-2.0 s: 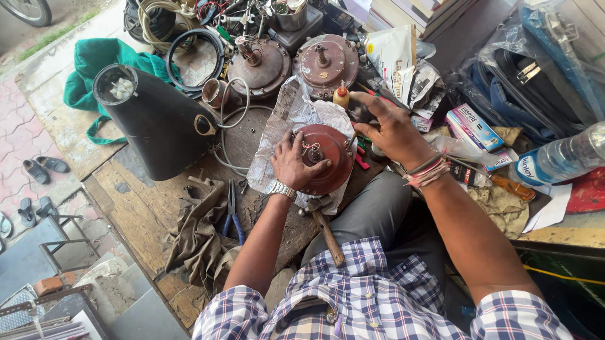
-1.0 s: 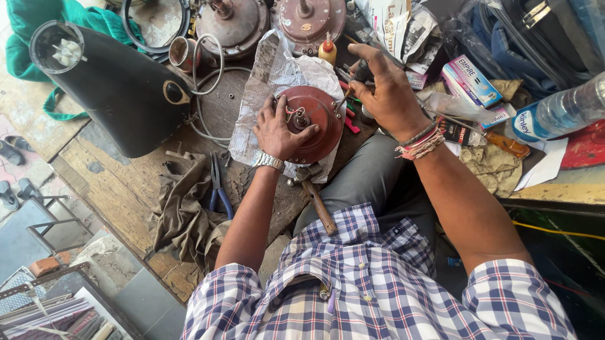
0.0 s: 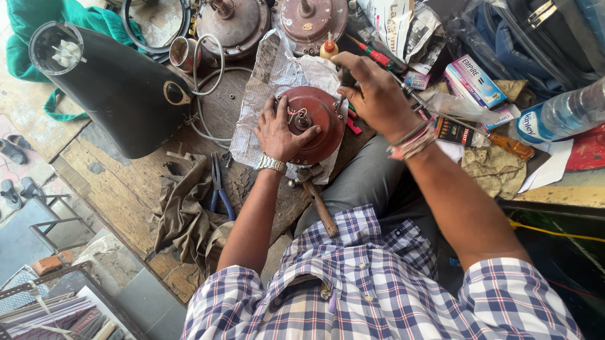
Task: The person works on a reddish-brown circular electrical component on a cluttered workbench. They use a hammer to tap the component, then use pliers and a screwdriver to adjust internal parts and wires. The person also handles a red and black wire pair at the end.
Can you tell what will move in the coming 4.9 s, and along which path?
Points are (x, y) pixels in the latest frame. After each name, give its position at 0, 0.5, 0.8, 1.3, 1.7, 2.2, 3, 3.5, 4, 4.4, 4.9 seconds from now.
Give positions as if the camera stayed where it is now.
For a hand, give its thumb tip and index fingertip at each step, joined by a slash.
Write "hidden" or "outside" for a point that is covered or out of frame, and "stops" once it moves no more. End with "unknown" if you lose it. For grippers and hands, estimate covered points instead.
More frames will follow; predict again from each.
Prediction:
black-handled screwdriver: (347, 83) (365, 91) (365, 93) (359, 86) (356, 92) (351, 92) (356, 84) (356, 84) (354, 81) (348, 78) (348, 69)
left hand: (319, 132)/(283, 98) (312, 142)/(269, 116) (321, 142)/(291, 95) (323, 145)/(296, 96) stops
right hand: (337, 89)/(337, 55) (352, 95)/(371, 59) (352, 97)/(371, 59) (354, 92)/(362, 59) (354, 98)/(351, 69) (348, 98)/(341, 73) (350, 87)/(356, 54) (348, 88)/(356, 53) (345, 86)/(354, 50) (337, 84)/(336, 42) (335, 81)/(345, 32)

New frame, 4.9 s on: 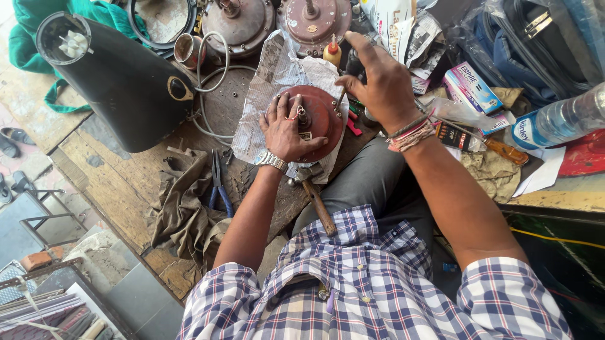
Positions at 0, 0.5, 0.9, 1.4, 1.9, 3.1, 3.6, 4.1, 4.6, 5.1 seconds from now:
black-handled screwdriver: (351, 72) (346, 78) (341, 78) (350, 79) (350, 79) (352, 82) (349, 85) (354, 77) (338, 82) (341, 82)
right hand: (338, 83)/(350, 35) (333, 87)/(335, 48) (331, 89)/(330, 45) (337, 87)/(339, 44) (338, 86)/(339, 44) (344, 90)/(340, 56) (345, 91)/(338, 75) (346, 80)/(345, 49) (333, 88)/(324, 65) (335, 88)/(327, 58)

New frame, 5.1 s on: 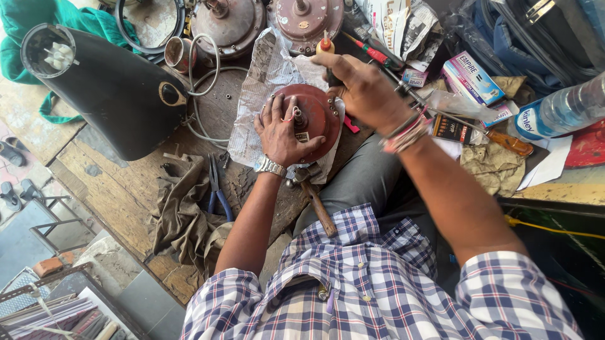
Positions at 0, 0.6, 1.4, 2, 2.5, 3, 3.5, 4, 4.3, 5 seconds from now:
black-handled screwdriver: (334, 79) (345, 78) (336, 76) (335, 80) (338, 76) (360, 88) (358, 88) (352, 90) (350, 89) (341, 82)
right hand: (328, 86)/(318, 56) (338, 87)/(334, 62) (328, 86)/(322, 62) (329, 89)/(319, 64) (337, 79)/(337, 46) (352, 92)/(362, 58) (353, 93)/(356, 58) (346, 96)/(345, 66) (345, 95)/(341, 67) (327, 92)/(332, 48)

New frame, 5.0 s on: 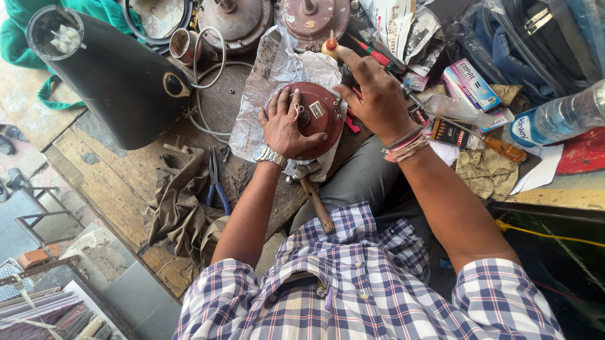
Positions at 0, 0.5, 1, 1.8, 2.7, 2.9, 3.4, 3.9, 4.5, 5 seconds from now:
black-handled screwdriver: (347, 80) (357, 76) (355, 74) (351, 78) (367, 76) (364, 74) (359, 76) (349, 80) (365, 75) (347, 80)
right hand: (333, 90)/(341, 46) (344, 81)/(355, 43) (340, 83)/(356, 40) (337, 88)/(349, 44) (353, 79)/(368, 44) (351, 78)/(366, 43) (341, 80)/(361, 42) (338, 88)/(340, 50) (348, 79)/(372, 48) (339, 90)/(331, 61)

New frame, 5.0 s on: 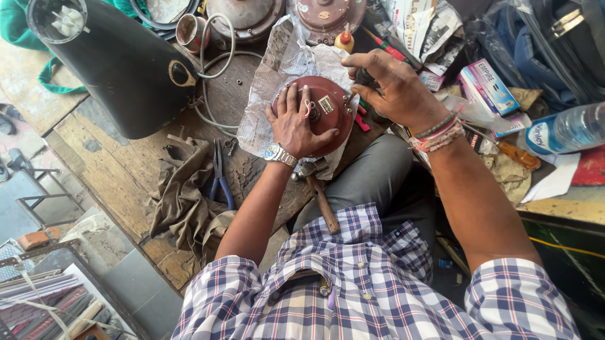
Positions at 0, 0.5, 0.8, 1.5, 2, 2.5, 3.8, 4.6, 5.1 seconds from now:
black-handled screwdriver: (361, 80) (357, 81) (361, 82) (365, 80) (363, 81) (364, 82) (360, 86) (365, 83) (387, 94)
left hand: (334, 134)/(304, 86) (335, 135)/(304, 87) (334, 135)/(305, 86) (334, 135)/(305, 86) (333, 135)/(304, 86) (335, 135)/(306, 87) (325, 109)/(310, 87) (324, 111)/(307, 88) (316, 123)/(280, 93)
right hand: (352, 89)/(347, 60) (342, 83)/(352, 49) (359, 87)/(356, 67) (362, 86)/(357, 56) (357, 87)/(353, 57) (356, 88)/(353, 59) (372, 44)/(367, 61) (389, 31)/(380, 49) (414, 52)/(407, 70)

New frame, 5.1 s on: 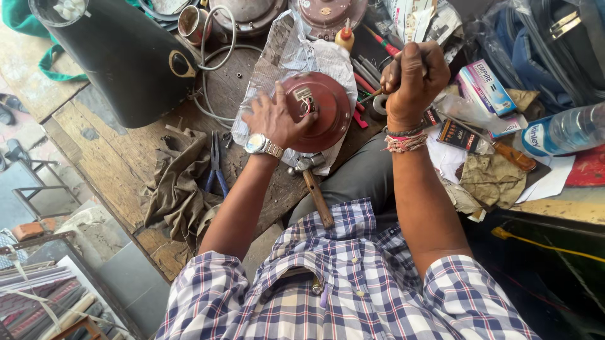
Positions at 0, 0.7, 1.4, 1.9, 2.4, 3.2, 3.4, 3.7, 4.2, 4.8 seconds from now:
black-handled screwdriver: (386, 88) (375, 69) (375, 75) (360, 79) (365, 83) (358, 85) (363, 77) (352, 80) (367, 72) (370, 72)
left hand: (315, 118)/(280, 87) (323, 106)/(305, 80) (324, 106)/(306, 80) (324, 107)/(305, 80) (323, 107)/(305, 81) stops
right hand: (414, 45)/(407, 64) (380, 47)/(379, 40) (381, 52)/(377, 48) (365, 48)/(357, 51) (374, 48)/(373, 67) (364, 48)/(359, 62) (362, 47)/(357, 60) (346, 58)/(340, 67) (354, 56)/(357, 66) (374, 32)/(374, 49)

